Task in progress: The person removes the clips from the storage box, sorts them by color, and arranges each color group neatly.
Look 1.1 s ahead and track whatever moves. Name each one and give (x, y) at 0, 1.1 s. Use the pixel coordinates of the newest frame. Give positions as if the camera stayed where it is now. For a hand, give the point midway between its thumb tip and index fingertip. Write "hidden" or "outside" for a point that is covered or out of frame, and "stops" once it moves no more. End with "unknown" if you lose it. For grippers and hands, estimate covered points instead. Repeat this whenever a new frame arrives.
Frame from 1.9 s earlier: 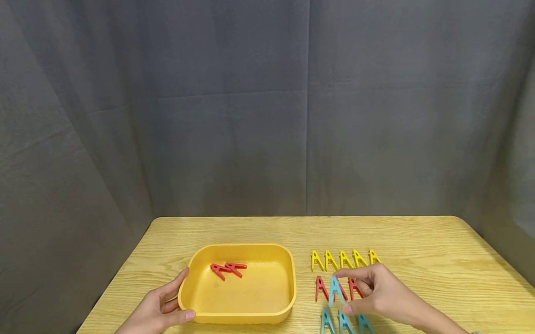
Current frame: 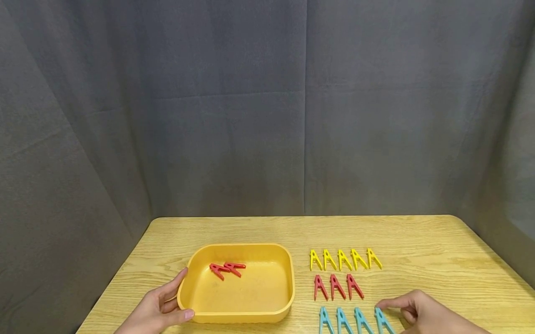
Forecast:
right hand: (379, 310) (368, 286)

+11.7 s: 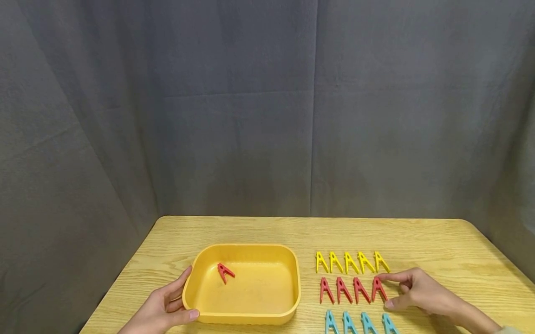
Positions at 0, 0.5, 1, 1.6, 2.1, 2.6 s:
right hand: (376, 282) (374, 281) (374, 282) (369, 273) (315, 265) (267, 264)

